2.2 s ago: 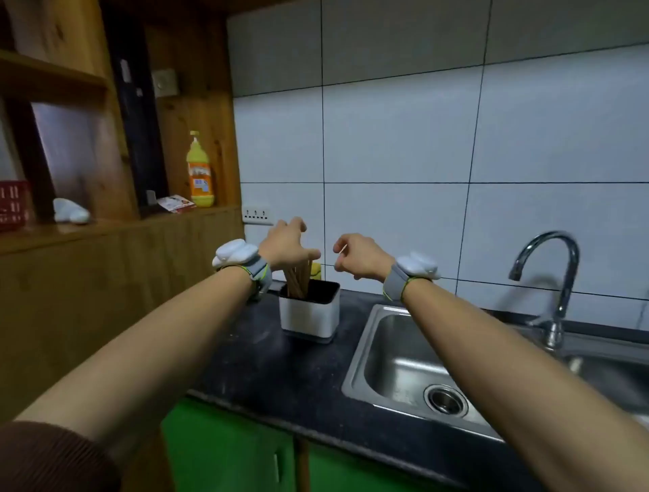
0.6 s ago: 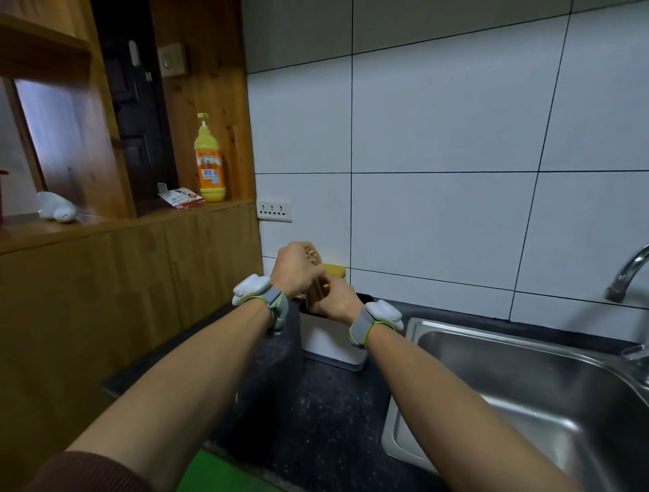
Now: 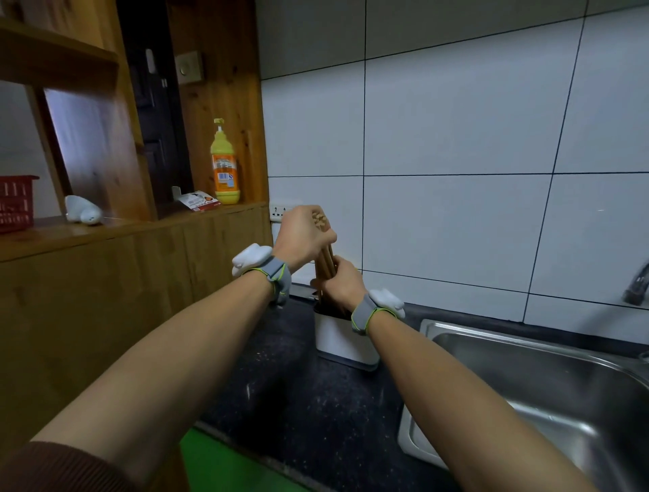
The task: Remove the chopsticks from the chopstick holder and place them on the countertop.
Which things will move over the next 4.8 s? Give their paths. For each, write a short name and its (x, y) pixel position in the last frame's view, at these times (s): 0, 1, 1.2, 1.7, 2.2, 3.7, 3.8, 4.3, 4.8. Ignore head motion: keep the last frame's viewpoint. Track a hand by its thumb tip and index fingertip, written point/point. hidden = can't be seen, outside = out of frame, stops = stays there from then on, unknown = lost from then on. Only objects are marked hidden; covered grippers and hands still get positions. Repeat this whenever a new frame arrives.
bundle of wooden chopsticks: (324, 260) (279, 230) (277, 238) (266, 285) (228, 367) (227, 409) (228, 408) (237, 406) (243, 399)
left hand: (326, 233)/(325, 232) (266, 206)/(263, 211) (261, 214)/(259, 221) (248, 298)/(242, 284) (205, 399)/(199, 384) (227, 458)/(196, 421) (227, 457)/(195, 415) (235, 456)/(205, 402) (235, 447)/(216, 396)
right hand: (311, 282)/(322, 268) (300, 260)/(297, 245) (307, 260)/(303, 250) (290, 281)/(277, 272) (258, 353)/(245, 334) (256, 405)/(237, 377) (256, 406)/(237, 377) (264, 404)/(247, 381) (270, 399)/(255, 374)

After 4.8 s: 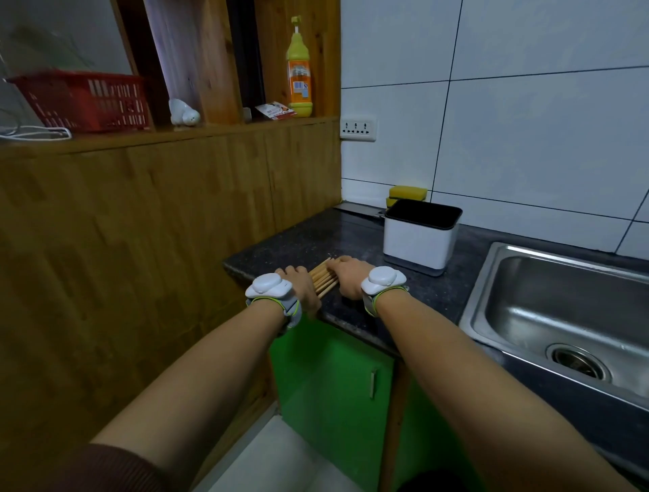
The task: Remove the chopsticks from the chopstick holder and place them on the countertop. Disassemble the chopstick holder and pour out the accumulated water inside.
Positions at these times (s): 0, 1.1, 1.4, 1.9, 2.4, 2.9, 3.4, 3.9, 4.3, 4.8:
white chopstick holder shell: (419, 243) (417, 244) (418, 245) (449, 248) (545, 284) (596, 302) (591, 304) (584, 317) (587, 313) (580, 317)
black perforated holder insert: (423, 214) (427, 204) (429, 204) (474, 205) (591, 245) outside outside (648, 288) outside outside
clear plastic drip tray: (413, 267) (415, 265) (416, 266) (446, 272) (541, 304) hidden hidden hidden hidden hidden
left hand: (315, 313)/(298, 276) (401, 230)/(383, 206) (400, 227)/(391, 216) (419, 211)/(417, 209) (504, 255)/(507, 245) (540, 282)/(545, 256) (525, 276)/(534, 258) (522, 257)/(535, 246) (534, 256)/(547, 249) (559, 249)/(565, 240)
right hand: (342, 284)/(329, 264) (418, 237)/(444, 205) (421, 237)/(445, 202) (456, 240)/(490, 195) (569, 286)/(603, 224) (622, 321)/outside (614, 328)/outside (624, 333)/(638, 285) (621, 338)/(640, 305) outside/(647, 276)

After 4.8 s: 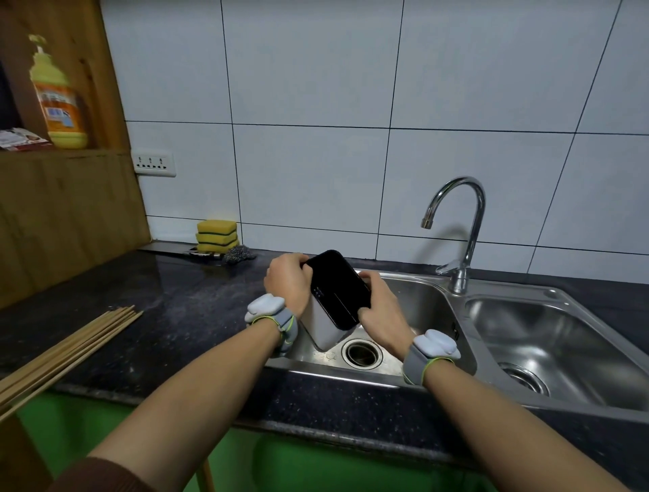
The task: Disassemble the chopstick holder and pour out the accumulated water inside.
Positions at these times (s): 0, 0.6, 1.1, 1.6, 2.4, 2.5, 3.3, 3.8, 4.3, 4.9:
white chopstick holder shell: (323, 320) (338, 319) (340, 306) (338, 306) (340, 291) (337, 286) (321, 298) (316, 309) (331, 309) (343, 325)
black perforated holder insert: (338, 289) (352, 284) (361, 283) (359, 286) (371, 275) (366, 271) (335, 270) (328, 276) (345, 278) (350, 287)
clear plastic drip tray: hidden (319, 336) (324, 326) (323, 327) (322, 318) (321, 315) (235, 293) (215, 300) stops
left hand: (303, 266)/(310, 257) (323, 260)/(323, 270) (317, 285)/(313, 296) (309, 284)/(318, 289) (298, 293)/(312, 283) (303, 288)/(313, 280) (207, 298)/(208, 298) (192, 304)/(192, 307) (231, 274)/(224, 275) (317, 284)/(312, 278)
right hand: (364, 311)/(357, 278) (333, 315)/(374, 264) (354, 324)/(369, 266) (354, 325)/(361, 269) (360, 313)/(371, 264) (357, 309)/(367, 261) (331, 309)/(345, 256) (321, 317)/(336, 269) (336, 317)/(352, 272) (344, 307)/(380, 263)

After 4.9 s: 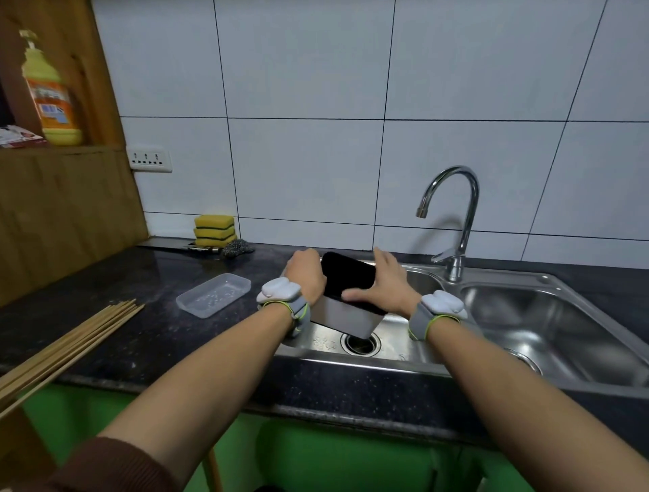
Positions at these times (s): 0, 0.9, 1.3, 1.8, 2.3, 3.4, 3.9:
white chopstick holder shell: (342, 312) (352, 313) (356, 306) (357, 312) (346, 314) (334, 311) (304, 267)
black perforated holder insert: (348, 276) (357, 278) (370, 270) (370, 274) (355, 279) (364, 268) (380, 294)
left hand: (316, 273)/(311, 268) (316, 277)/(314, 276) (331, 268)/(329, 276) (357, 302)/(343, 248) (356, 308)/(344, 252) (335, 312)/(317, 261) (306, 275)/(274, 241)
right hand: (343, 295)/(377, 252) (393, 290)/(396, 286) (404, 288)/(413, 281) (405, 290)/(408, 283) (349, 311)/(348, 241) (374, 283)/(354, 224) (383, 301)/(371, 257)

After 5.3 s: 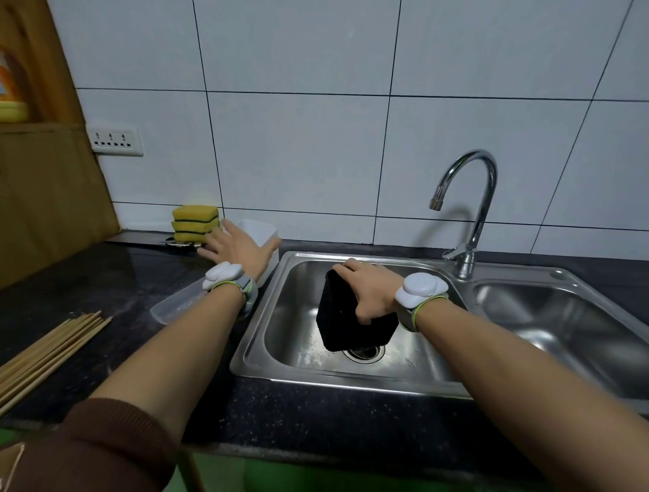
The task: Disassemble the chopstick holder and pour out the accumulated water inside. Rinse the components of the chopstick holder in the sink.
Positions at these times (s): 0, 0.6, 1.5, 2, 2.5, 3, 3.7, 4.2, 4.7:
black perforated holder insert: (351, 314) (388, 309) (395, 280) (403, 284) (405, 284) (406, 286) (407, 287) (407, 288) (405, 294)
left hand: (279, 240)/(224, 228) (387, 340)/(370, 267) (399, 303)/(369, 263) (407, 306)/(376, 269) (407, 305)/(378, 269) (407, 307)/(379, 270) (408, 308)/(380, 269) (407, 308)/(381, 270) (411, 300)/(380, 271)
right hand: (364, 320)/(337, 270) (388, 316)/(366, 257) (430, 266)/(427, 264) (451, 259)/(452, 253) (450, 258)/(447, 253) (452, 259)/(448, 253) (454, 247)/(449, 247) (457, 253)/(450, 254) (437, 278)/(436, 273)

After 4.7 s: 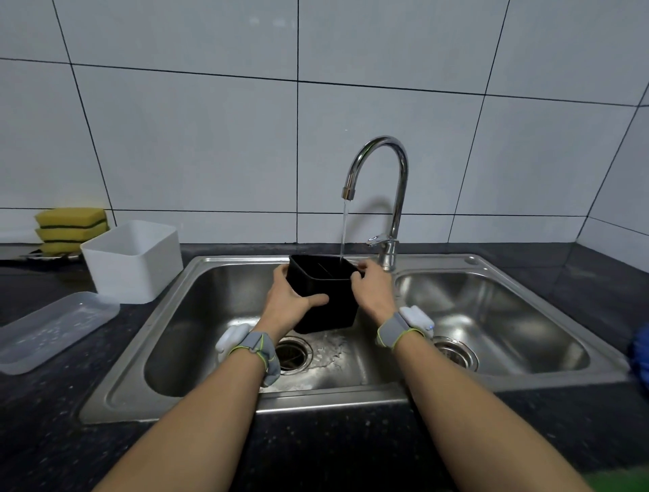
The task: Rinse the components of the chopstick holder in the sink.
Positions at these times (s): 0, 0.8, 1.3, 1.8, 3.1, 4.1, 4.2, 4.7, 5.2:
black perforated holder insert: (324, 292) (340, 288) (334, 283) (338, 287) (340, 295) (336, 287) (337, 286) (341, 279) (339, 278)
left hand: (329, 298)/(296, 269) (348, 302)/(319, 259) (324, 312)/(315, 263) (320, 310)/(329, 262) (320, 290)/(320, 294) (329, 311)/(309, 266) (333, 312)/(313, 265) (316, 302)/(331, 252) (314, 289)/(294, 249)
right hand: (357, 272)/(357, 268) (370, 282)/(360, 283) (353, 284)/(344, 282) (354, 265)/(350, 272) (360, 272)/(366, 282) (360, 272)/(357, 276) (358, 273)/(359, 270) (354, 255)/(352, 271) (350, 266)/(350, 276)

